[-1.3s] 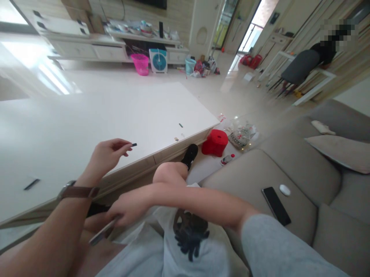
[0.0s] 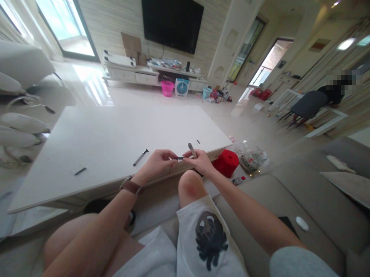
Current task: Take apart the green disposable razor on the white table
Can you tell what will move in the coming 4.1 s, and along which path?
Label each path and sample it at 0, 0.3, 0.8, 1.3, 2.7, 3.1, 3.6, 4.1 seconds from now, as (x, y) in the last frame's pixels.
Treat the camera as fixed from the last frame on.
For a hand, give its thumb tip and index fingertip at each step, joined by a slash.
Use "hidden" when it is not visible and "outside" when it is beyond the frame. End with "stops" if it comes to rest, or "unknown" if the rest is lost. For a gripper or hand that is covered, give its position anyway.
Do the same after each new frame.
white toothbrush with dark bristles: (193, 152) (191, 154) (206, 144) (207, 139) hidden (167, 150) (164, 149) (162, 154)
dark green razor cartridge: (80, 171) (80, 171) (80, 171) (80, 171) (84, 172) (152, 144) (161, 144) (160, 150)
small green razor strip: (180, 158) (180, 158) (197, 148) (204, 141) (198, 140) stops
left hand: (178, 161)/(178, 160) (178, 161)/(180, 161) (171, 160)/(173, 160) (168, 165)/(171, 167) (84, 174)/(77, 168) (151, 147)/(149, 140) (160, 146)/(162, 143) (160, 152)/(162, 148)
right hand: (183, 159)/(183, 157) (183, 160)/(181, 159) (199, 150)/(200, 149) (206, 143)/(206, 142) (151, 169)/(151, 171) (160, 143)/(158, 147) (163, 137)/(159, 139) (162, 143)/(158, 145)

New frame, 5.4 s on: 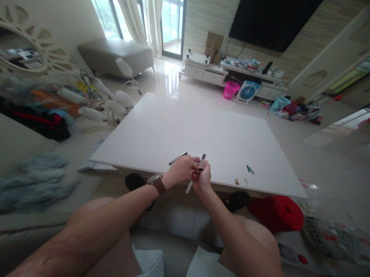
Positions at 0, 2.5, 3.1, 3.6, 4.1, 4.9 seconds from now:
dark green razor cartridge: (199, 169) (199, 169) (199, 169) (199, 169) (197, 167) (144, 151)
left hand: (198, 169)/(201, 172) (197, 170)/(199, 173) (197, 171)/(199, 173) (197, 171)/(199, 173) (196, 168)/(198, 168) (142, 153)/(143, 152)

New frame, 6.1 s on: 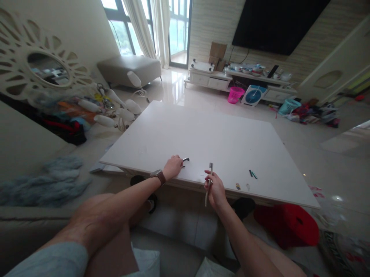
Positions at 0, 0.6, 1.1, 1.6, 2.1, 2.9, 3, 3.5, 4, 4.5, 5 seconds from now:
white toothbrush with dark bristles: (209, 184) (204, 178) (203, 173) (193, 165) (192, 164) (186, 158) (175, 151) (150, 147) (151, 147) (149, 152) (149, 152)
razor handle: (183, 161) (188, 166) (199, 172) (198, 169) (198, 168) (200, 175) (200, 176) (203, 176) (204, 177) (201, 175) (192, 164)
dark green razor cartridge: (167, 162) (189, 171) (203, 172) (201, 169) (199, 171) (202, 170) (202, 170) (203, 169) (203, 170) (202, 168) (197, 168)
left hand: (182, 167)/(183, 167) (188, 172)/(189, 171) (204, 174)/(201, 175) (201, 171)/(199, 171) (199, 171)/(200, 171) (187, 164)/(189, 163) (175, 158)/(180, 156) (152, 155)/(155, 152) (150, 155)/(153, 154) (192, 164)/(196, 164) (196, 159)/(196, 166)
right hand: (208, 174)/(206, 171) (206, 170)/(207, 168) (206, 169)/(208, 171) (206, 166)/(206, 168) (200, 168)/(202, 170) (204, 167)/(206, 169) (204, 167)/(206, 170) (206, 166)/(207, 170) (206, 167)/(207, 171) (204, 165)/(204, 168) (199, 164)/(200, 166)

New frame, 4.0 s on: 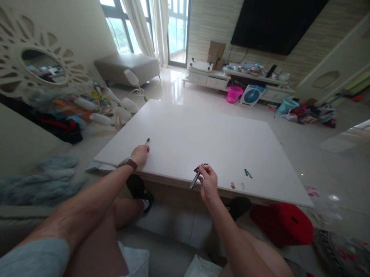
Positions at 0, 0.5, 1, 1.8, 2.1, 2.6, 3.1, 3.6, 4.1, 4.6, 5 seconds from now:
razor handle: (197, 176) (195, 174) (186, 163) (184, 165) (186, 164) (184, 165) (184, 160) (181, 163) stops
dark green razor cartridge: (197, 169) (196, 167) (190, 167) (193, 162) (194, 162) (196, 164) (196, 163) (192, 163) stops
left hand: (145, 154)/(148, 153) (186, 163)/(190, 163) (189, 159)/(190, 165) (188, 158)/(190, 167) (190, 159)/(188, 170) (187, 158)/(189, 169) (187, 156)/(187, 166) (192, 162)/(190, 164) (193, 165)/(190, 166) stops
right hand: (199, 166)/(201, 170) (198, 164)/(198, 167) (192, 163)/(194, 165) (196, 162)/(198, 164) (196, 163)/(199, 164) (196, 165)/(201, 163) (196, 163)/(200, 162) (191, 165)/(197, 160) (193, 163)/(198, 161) (191, 162)/(194, 161) (192, 163)/(194, 162)

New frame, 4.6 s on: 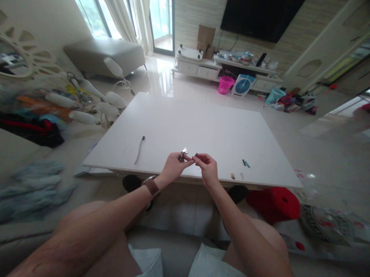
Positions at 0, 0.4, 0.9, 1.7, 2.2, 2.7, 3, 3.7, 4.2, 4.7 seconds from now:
razor handle: (183, 156) (182, 159) (186, 154) (189, 161) stops
left hand: (196, 160)/(191, 163) (197, 163)/(191, 164) (189, 153)/(189, 162) (196, 161)/(193, 168) stops
right hand: (193, 158)/(196, 156) (194, 160)/(196, 158) (201, 154)/(202, 152) (199, 155)/(198, 157) (200, 155)/(199, 155) (198, 157)/(198, 156) stops

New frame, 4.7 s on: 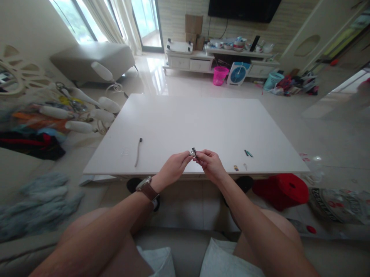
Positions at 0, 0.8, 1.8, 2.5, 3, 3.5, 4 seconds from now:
right hand: (196, 153)/(197, 154) (196, 155)/(197, 154) (194, 157)/(194, 154) (193, 160)/(194, 157) (193, 157)/(194, 155) (192, 159)/(193, 156) (195, 154)/(195, 154)

